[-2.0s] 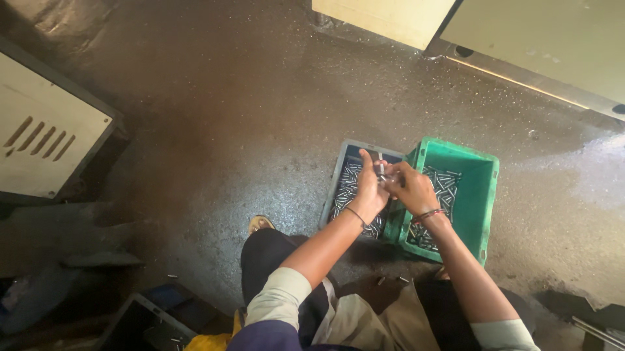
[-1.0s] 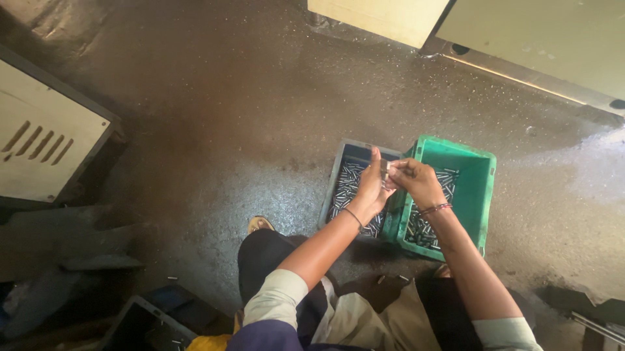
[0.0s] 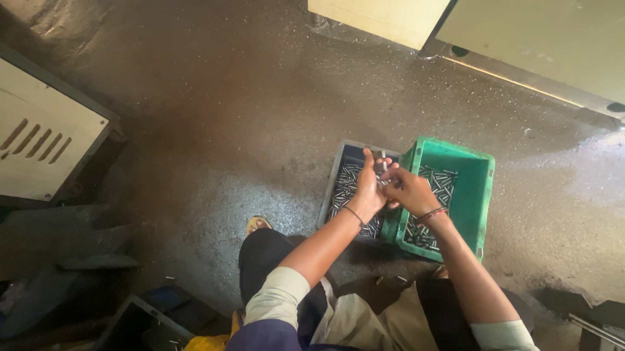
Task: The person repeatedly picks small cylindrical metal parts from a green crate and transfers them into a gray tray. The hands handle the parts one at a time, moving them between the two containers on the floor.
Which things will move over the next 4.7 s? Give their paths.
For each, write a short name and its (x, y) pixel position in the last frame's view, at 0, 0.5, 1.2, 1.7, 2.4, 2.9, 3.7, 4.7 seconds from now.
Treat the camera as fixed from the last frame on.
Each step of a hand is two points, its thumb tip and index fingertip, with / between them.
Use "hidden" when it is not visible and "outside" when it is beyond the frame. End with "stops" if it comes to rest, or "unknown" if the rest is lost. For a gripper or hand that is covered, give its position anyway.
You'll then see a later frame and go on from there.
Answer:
left hand: (364, 154)/(385, 163) (360, 150)/(374, 163) (380, 155)/(389, 169) (368, 147)/(391, 158) (368, 152)/(386, 166) (371, 150)/(388, 167) (354, 152)/(376, 161) (365, 155)/(387, 167)
right hand: (387, 187)/(386, 179) (391, 178)/(385, 171) (393, 175)/(395, 169) (396, 172)/(402, 165) (395, 168)/(391, 162) (392, 172)/(390, 167) (400, 165)/(391, 184) (389, 171)/(383, 167)

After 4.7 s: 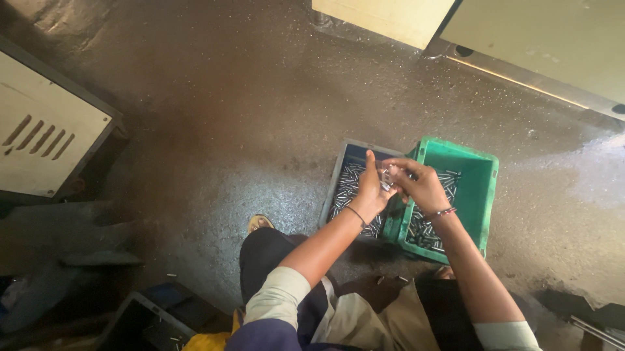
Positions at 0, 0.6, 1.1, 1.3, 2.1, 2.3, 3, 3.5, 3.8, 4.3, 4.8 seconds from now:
right hand: (393, 169)/(386, 165) (391, 176)/(393, 169) (391, 174)/(389, 175) (399, 165)/(395, 167) (402, 163)/(393, 159) (399, 165)/(390, 161) (404, 161)/(391, 159) (394, 169)/(387, 164) (401, 167)/(388, 158) stops

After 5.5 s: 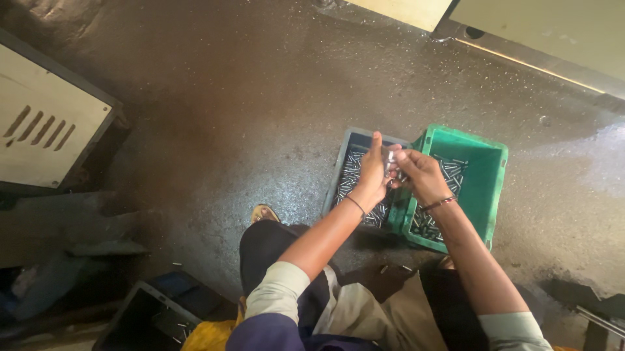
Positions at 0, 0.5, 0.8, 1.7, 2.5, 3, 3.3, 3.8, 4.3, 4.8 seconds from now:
right hand: (401, 155)/(390, 157) (395, 168)/(398, 154) (391, 172)/(395, 157) (402, 156)/(396, 153) (389, 176)/(391, 173) (400, 162)/(399, 157) (399, 161)/(399, 155) (397, 161)/(400, 155) (421, 141)/(404, 152) (409, 159)/(403, 153)

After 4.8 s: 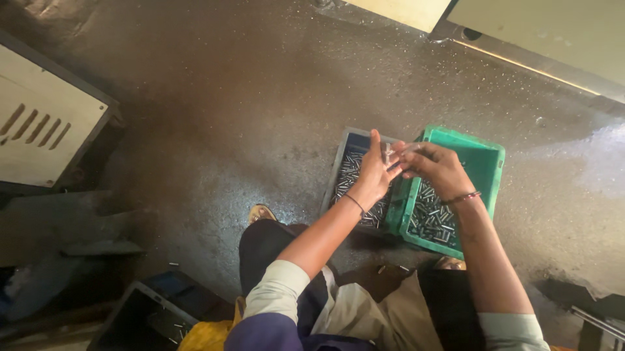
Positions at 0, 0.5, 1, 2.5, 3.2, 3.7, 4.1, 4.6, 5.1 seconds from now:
handful of small metal pins: (388, 155) (395, 160) (394, 157) (379, 151) (390, 153) (391, 158) (393, 155) (402, 151) hidden
handful of small metal pins: hidden hidden hidden hidden hidden hidden (432, 185) (463, 175) (403, 157)
left hand: (373, 134)/(394, 144) (382, 138)/(407, 151) (379, 137)/(412, 142) (360, 135)/(382, 144) (375, 136)/(389, 153) (377, 140)/(389, 157) (380, 136)/(392, 153) (384, 142)/(401, 149) (384, 144)/(402, 142)
right hand: (409, 157)/(404, 152) (404, 158)/(402, 154) (401, 157)/(406, 148) (431, 156)/(435, 152) (406, 198)/(416, 177) (402, 200)/(410, 179) (418, 179)/(420, 178) (477, 159)/(471, 160) (429, 149)/(422, 141)

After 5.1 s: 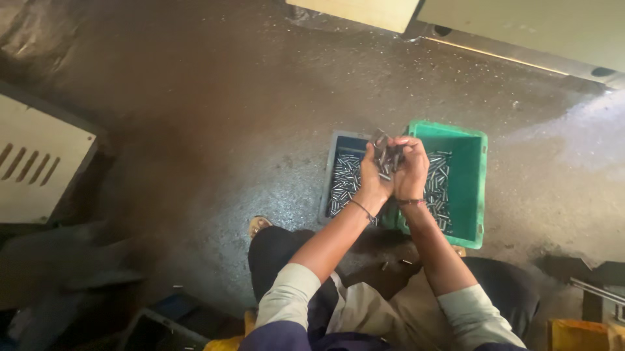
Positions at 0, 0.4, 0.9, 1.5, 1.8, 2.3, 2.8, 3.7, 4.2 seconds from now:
left hand: (368, 146)/(385, 142) (365, 142)/(383, 150) (368, 141)/(386, 155) (374, 138)/(393, 155) (377, 137)/(397, 152) (362, 137)/(380, 151) (369, 138)/(389, 151) (364, 139)/(393, 140) (367, 142)/(393, 146)
right hand: (410, 147)/(402, 140) (417, 143)/(425, 129) (400, 154)/(396, 146) (397, 159)/(397, 153) (402, 150)/(398, 151) (393, 162)/(398, 160) (396, 157)/(393, 151) (394, 159)/(397, 140) (396, 148)/(393, 146)

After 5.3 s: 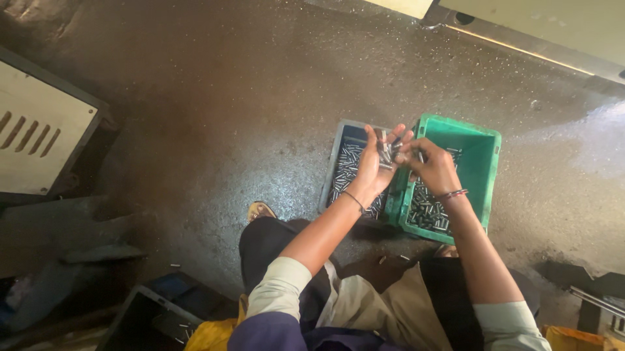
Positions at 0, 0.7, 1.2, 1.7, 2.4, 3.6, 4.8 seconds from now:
handful of small metal pins: (387, 151) (396, 164) (391, 157) (393, 163) (372, 146) (393, 155) (389, 161)
left hand: (366, 128)/(402, 130) (380, 135)/(407, 145) (367, 129)/(407, 131) (376, 137)/(407, 148) (348, 125)/(374, 123) (379, 129)/(410, 135) (372, 132)/(403, 141)
right hand: (401, 160)/(406, 152) (402, 149)/(400, 150) (403, 153)/(408, 149) (406, 146)/(397, 150) (408, 144)/(400, 146) (402, 153)/(401, 145) (400, 151)/(396, 151)

